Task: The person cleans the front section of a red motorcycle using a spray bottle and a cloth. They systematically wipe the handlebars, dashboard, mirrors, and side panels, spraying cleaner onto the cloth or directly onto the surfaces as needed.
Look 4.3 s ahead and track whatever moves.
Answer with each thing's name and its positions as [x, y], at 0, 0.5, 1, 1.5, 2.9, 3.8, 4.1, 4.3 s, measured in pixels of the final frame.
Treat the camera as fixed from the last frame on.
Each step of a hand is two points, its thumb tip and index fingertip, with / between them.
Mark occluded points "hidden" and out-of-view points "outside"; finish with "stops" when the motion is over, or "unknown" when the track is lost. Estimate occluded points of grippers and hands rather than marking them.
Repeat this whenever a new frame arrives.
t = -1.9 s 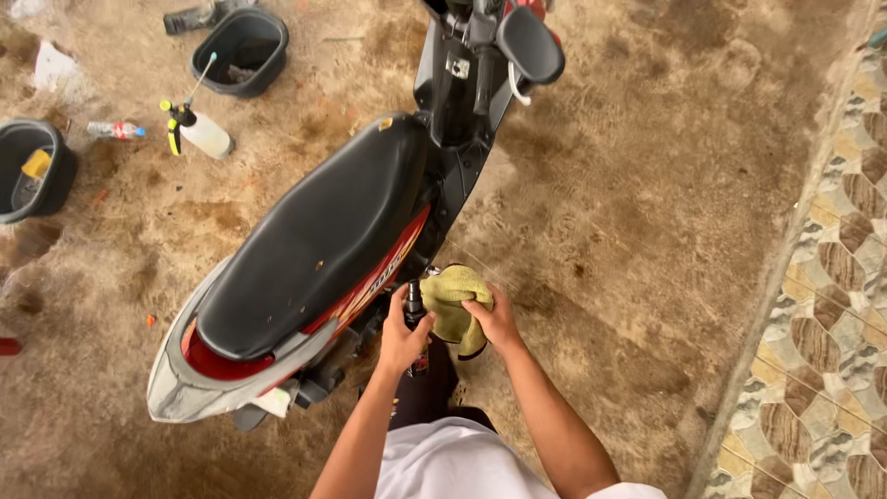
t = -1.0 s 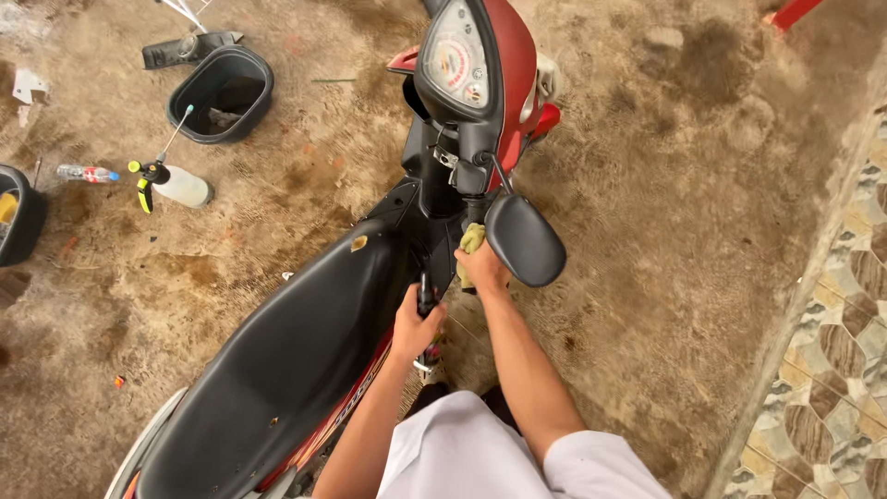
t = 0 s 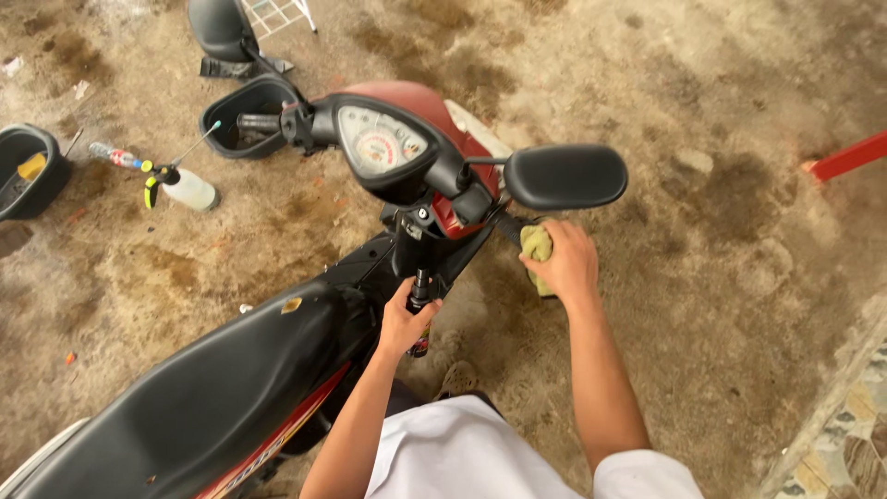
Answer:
small black spray bottle: [420, 312] [427, 263] [428, 241] [403, 242] [416, 258] stops
green and gray cloth: [535, 254] [523, 262] [536, 294] [479, 212] [494, 238] [484, 232] stops
motorcycle handlebar with dashboard and mirrors: [385, 141] [362, 148] stops
left hand: [438, 303]/[428, 286] [441, 259]/[423, 216] [443, 244]/[440, 206] [418, 245]/[408, 206] [431, 265]/[425, 222] stops
right hand: [525, 259]/[541, 228] [528, 250]/[560, 242] [548, 289]/[574, 288] [461, 244]/[486, 197] [490, 211]/[518, 209] [474, 235]/[500, 207] [469, 231]/[510, 204] [465, 232]/[504, 201]

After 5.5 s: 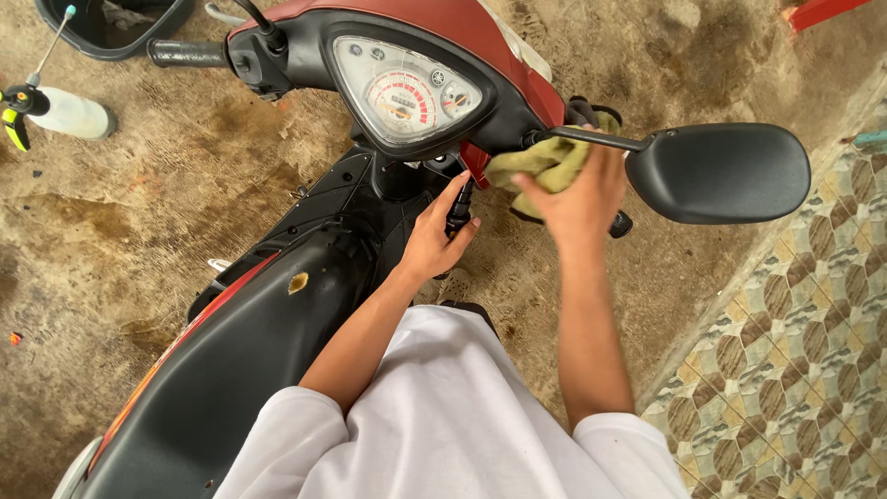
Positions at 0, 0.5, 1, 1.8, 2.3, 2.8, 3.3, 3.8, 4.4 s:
small black spray bottle: [457, 218] [460, 204] [480, 216] [454, 225] [465, 208] [441, 218] [432, 213] stops
green and gray cloth: [546, 162] [591, 167] [541, 174] [547, 190] [549, 198] [515, 193] [478, 208] [472, 211] [493, 215]
left hand: [477, 224]/[465, 172] [479, 213]/[472, 157] [496, 226]/[489, 170] [474, 230]/[459, 180] [483, 212]/[464, 170] [457, 217]/[436, 172] [449, 214]/[431, 167] stops
right hand: [521, 175]/[585, 135] [570, 183]/[616, 156] [514, 179]/[568, 136] [557, 168]/[575, 141] [571, 174]/[595, 152] [498, 199]/[502, 189] [478, 218]/[489, 199] [479, 217]/[494, 202] [491, 217]/[508, 209]

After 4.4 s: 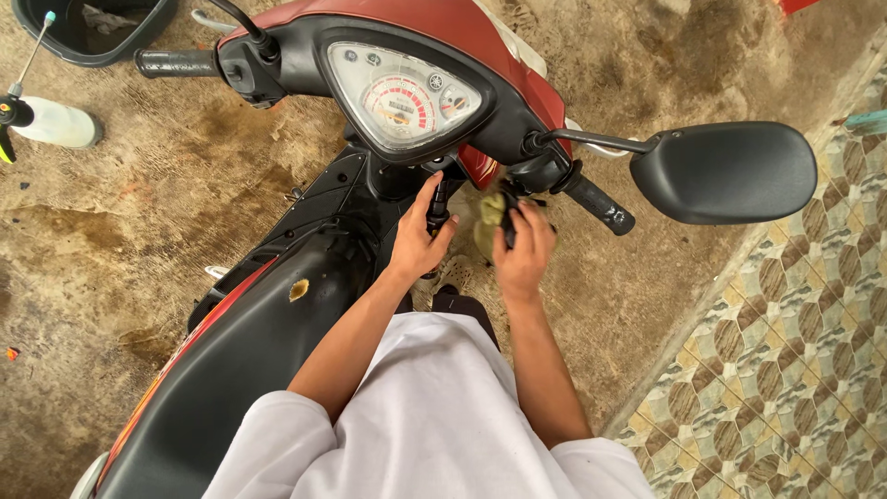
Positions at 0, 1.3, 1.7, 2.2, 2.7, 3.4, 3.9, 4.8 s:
small black spray bottle: [437, 219] [430, 224] [429, 223] [427, 222] [444, 221] [453, 184] [400, 205] [377, 200]
green and gray cloth: [499, 219] [492, 202] [523, 219] [532, 226] [559, 215] [546, 219] [508, 146] [447, 162]
left hand: [453, 220]/[436, 173] [448, 222]/[431, 176] [445, 221]/[428, 174] [444, 219]/[428, 173] [462, 223]/[448, 174] [466, 186]/[447, 139] [418, 199]/[389, 154] [395, 197]/[364, 151]
right hand: [497, 222]/[514, 213] [479, 205]/[494, 197] [524, 219]/[534, 217] [547, 224]/[558, 223] [590, 211]/[597, 199] [554, 221]/[558, 203] [452, 176]/[473, 121] [459, 147]/[463, 120]

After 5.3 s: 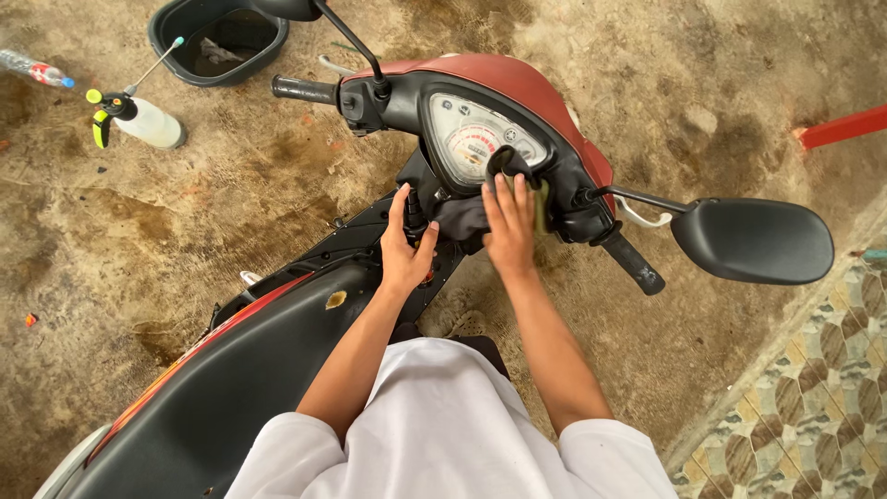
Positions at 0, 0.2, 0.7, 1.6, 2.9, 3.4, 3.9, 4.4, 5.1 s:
small black spray bottle: [414, 229] [407, 229] [438, 231] [571, 234] [743, 168] [744, 129] [690, 158] [733, 152] [735, 134]
green and gray cloth: [488, 205] [513, 171] [507, 232] [642, 251] [655, 149] [625, 95] [596, 66] [612, 125] [605, 86]
left hand: [433, 224]/[406, 186] [427, 225]/[399, 186] [458, 230]/[435, 188] [586, 235]/[574, 194] [752, 153]/[733, 122] [748, 120]/[724, 98] [681, 152]/[671, 159] [714, 143]/[719, 153] [719, 126]/[719, 128]
right hand: [495, 206]/[484, 179] [526, 175]/[539, 149] [516, 244]/[525, 222] [675, 195]/[655, 165] [660, 139]/[644, 121] [636, 81]/[607, 73] [610, 66]/[577, 58] [624, 162]/[632, 171] [610, 101]/[593, 86]

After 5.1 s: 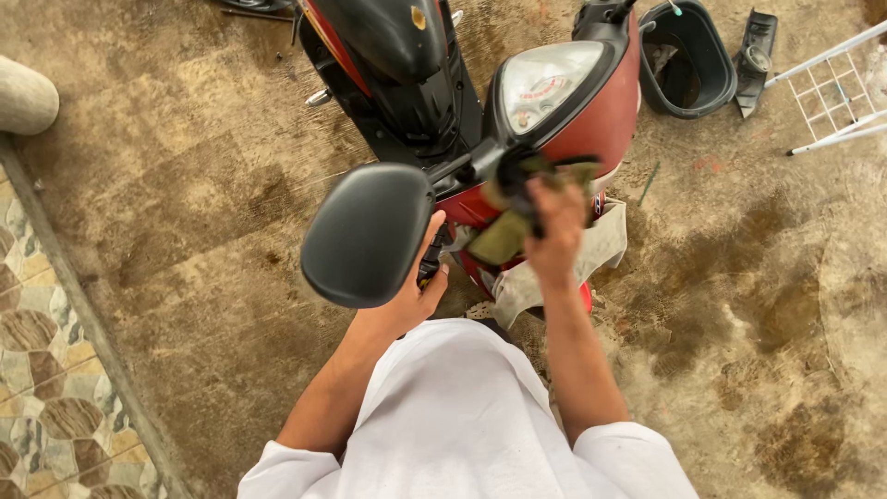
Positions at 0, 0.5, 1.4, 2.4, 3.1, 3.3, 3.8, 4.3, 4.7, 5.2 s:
small black spray bottle: [430, 263] [448, 262] hidden [322, 277] [229, 225] [188, 212] [158, 137] [160, 82] [191, 89] [237, 98]
green and gray cloth: [529, 202] [555, 190] [467, 244] [453, 230] [460, 200] [345, 211] [331, 167] [330, 128] [339, 135] [310, 183]
left hand: [446, 267]/[442, 215] [457, 267]/[451, 218] [407, 290]/[411, 270] [343, 283]/[350, 253] [262, 240]/[260, 157] [233, 215]/[195, 129] [194, 151]/[182, 73] [188, 102]/[198, 30] [213, 115]/[229, 43] [249, 130]/[277, 61]
right hand: [513, 212]/[533, 181] [553, 207]/[570, 185] [455, 263]/[457, 241] [438, 236]/[451, 216] [469, 190]/[507, 157] [345, 233]/[339, 178] [310, 241]/[263, 188] [313, 210]/[277, 123] [353, 158]/[326, 91] [308, 228]/[302, 164]

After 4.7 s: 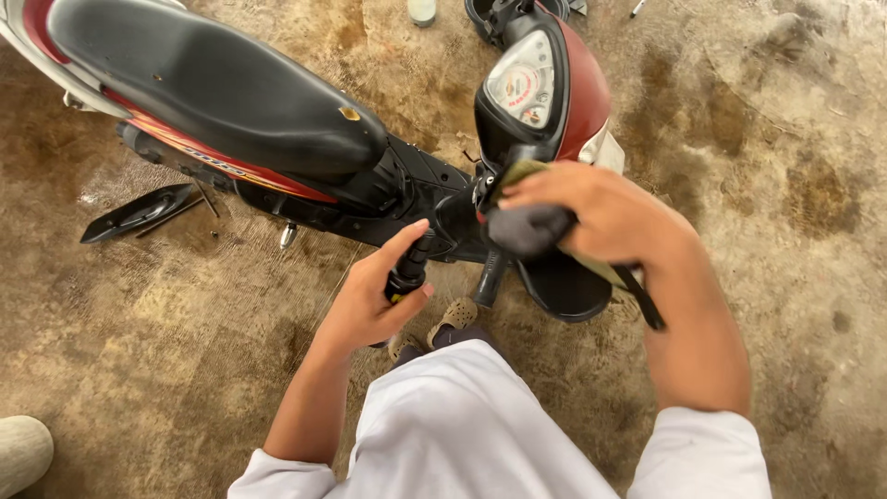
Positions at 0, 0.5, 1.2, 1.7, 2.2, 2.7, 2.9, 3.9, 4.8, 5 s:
small black spray bottle: [403, 280] [446, 258] [441, 255] [462, 195] [476, 124] outside outside outside [508, 25] [505, 30]
green and gray cloth: [543, 225] [563, 271] [541, 296] [566, 244] [587, 229] outside outside [574, 22] [578, 21] [577, 38]
left hand: [426, 287]/[419, 222] [464, 275]/[467, 207] [461, 275]/[465, 208] [468, 220]/[500, 157] [489, 142]/[531, 83] [548, 5]/outside [562, 12]/outside [533, 5]/outside [527, 24]/outside [526, 29]/outside
right hand: [565, 232]/[510, 202] [582, 304]/[557, 260] [551, 338]/[530, 302] [570, 243]/[537, 205] [621, 230]/[568, 181] outside outside [567, 75]/[556, 29] [562, 64]/[550, 19] [562, 81]/[542, 48]

